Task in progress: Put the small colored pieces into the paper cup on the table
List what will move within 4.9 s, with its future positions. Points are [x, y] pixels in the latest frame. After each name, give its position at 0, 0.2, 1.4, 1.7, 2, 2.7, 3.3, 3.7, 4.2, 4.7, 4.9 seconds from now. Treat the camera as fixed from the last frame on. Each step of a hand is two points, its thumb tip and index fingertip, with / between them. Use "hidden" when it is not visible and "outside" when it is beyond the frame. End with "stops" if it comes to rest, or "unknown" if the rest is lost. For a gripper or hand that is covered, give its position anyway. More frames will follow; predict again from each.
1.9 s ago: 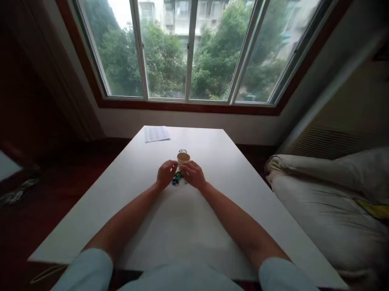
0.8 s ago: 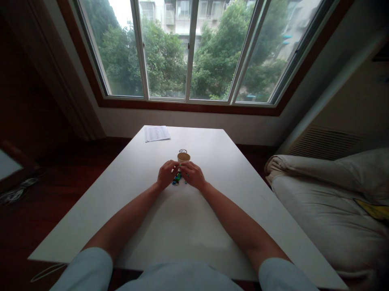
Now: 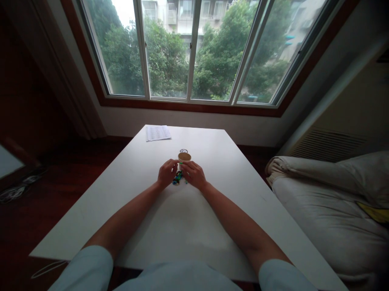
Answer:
left hand: [176, 165]/[180, 163] [175, 164]/[179, 162] [174, 172]/[176, 172] [175, 173]/[177, 172] [175, 173]/[177, 172] [175, 173]/[177, 172] [175, 173]/[178, 173] [176, 173]/[177, 173] [176, 170]/[178, 171] [180, 169]/[181, 169] [180, 169]/[181, 169]
right hand: [183, 170]/[179, 166] [185, 169]/[181, 162] [185, 167]/[184, 159] [185, 167]/[184, 159] [185, 168]/[183, 160] [185, 168]/[183, 160] [185, 168]/[183, 161] [185, 168]/[183, 162] [185, 168]/[183, 162] [185, 168]/[183, 166] [184, 168]/[183, 167]

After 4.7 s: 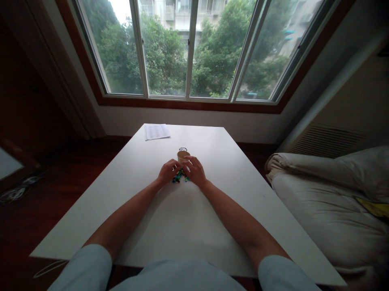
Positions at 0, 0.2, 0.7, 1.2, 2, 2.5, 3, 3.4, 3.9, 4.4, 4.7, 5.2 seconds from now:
right hand: [184, 166]/[182, 164] [183, 167]/[182, 165] [183, 167]/[182, 166] [183, 168]/[181, 166] [183, 169]/[181, 166] [183, 168]/[181, 167] [184, 167]/[182, 167] [185, 167]/[183, 166] [185, 167]/[183, 166] [185, 167]/[182, 166] [193, 161]/[192, 155] [190, 167]/[190, 168]

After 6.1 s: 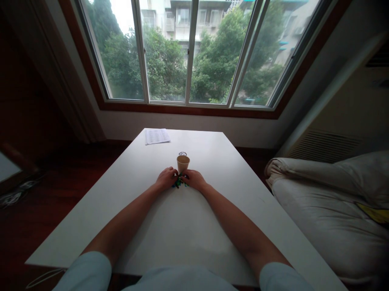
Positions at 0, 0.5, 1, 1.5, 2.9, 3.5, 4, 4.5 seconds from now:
small colored piece: hidden hidden hidden [178, 175] [179, 170] [178, 169] stops
left hand: [177, 176]/[178, 176] [177, 177]/[178, 176] [178, 178]/[178, 178] [178, 177]/[178, 177] [179, 170]/[179, 171] [178, 169]/[178, 169] stops

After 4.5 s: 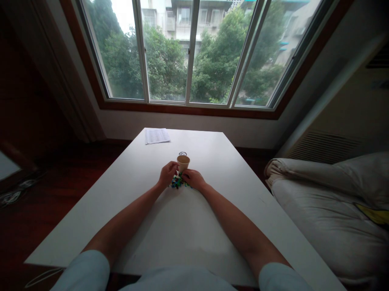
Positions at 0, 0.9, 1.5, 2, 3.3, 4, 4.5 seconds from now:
small colored piece: [178, 167] [177, 161] [183, 158] hidden hidden hidden hidden
left hand: [177, 166]/[179, 166] [176, 162]/[177, 159] [183, 160]/[184, 160] [177, 156]/[179, 155] [177, 178]/[176, 176] [173, 177]/[168, 178] [176, 186]/[172, 187]
right hand: [183, 176]/[183, 178] [183, 176]/[183, 178] [184, 176]/[183, 177] [179, 183]/[182, 177] [186, 174]/[185, 173] [187, 163]/[184, 162] [183, 167]/[181, 157]

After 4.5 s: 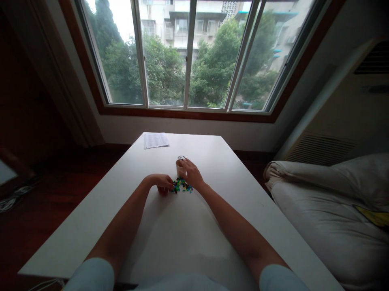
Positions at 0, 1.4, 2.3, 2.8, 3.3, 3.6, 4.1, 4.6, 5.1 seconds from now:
left hand: [175, 190]/[171, 191] [174, 179]/[171, 178] [173, 177]/[171, 176] [172, 179]/[176, 177] [174, 181]/[179, 177] [174, 181]/[180, 177] [175, 182]/[180, 178] [175, 182]/[180, 178] [174, 178]/[173, 177]
right hand: [182, 171]/[180, 161] [189, 177]/[192, 178] [189, 178]/[191, 179] [189, 177]/[185, 177] [187, 177]/[184, 179] [186, 179]/[183, 179] [185, 180]/[181, 179] [186, 180]/[182, 179] [193, 179]/[191, 178]

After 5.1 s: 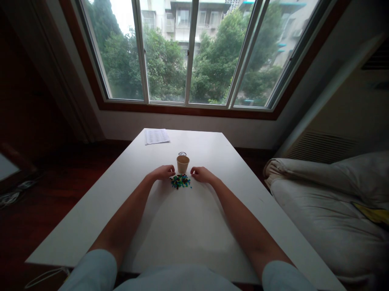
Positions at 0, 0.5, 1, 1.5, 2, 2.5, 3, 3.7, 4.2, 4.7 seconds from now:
small colored piece: hidden hidden hidden hidden hidden hidden [186, 176] [185, 160] stops
left hand: [175, 174]/[174, 173] [176, 180]/[175, 174] [177, 181]/[176, 173] [180, 180]/[182, 175] [177, 180]/[178, 173] [175, 182]/[177, 176] [175, 181]/[177, 176] stops
right hand: [193, 175]/[191, 174] [192, 186]/[188, 173] [188, 179]/[183, 175] [188, 179]/[183, 175] [187, 184]/[185, 177] [189, 180]/[187, 178] [190, 179]/[188, 179] [186, 160]/[187, 162] stops

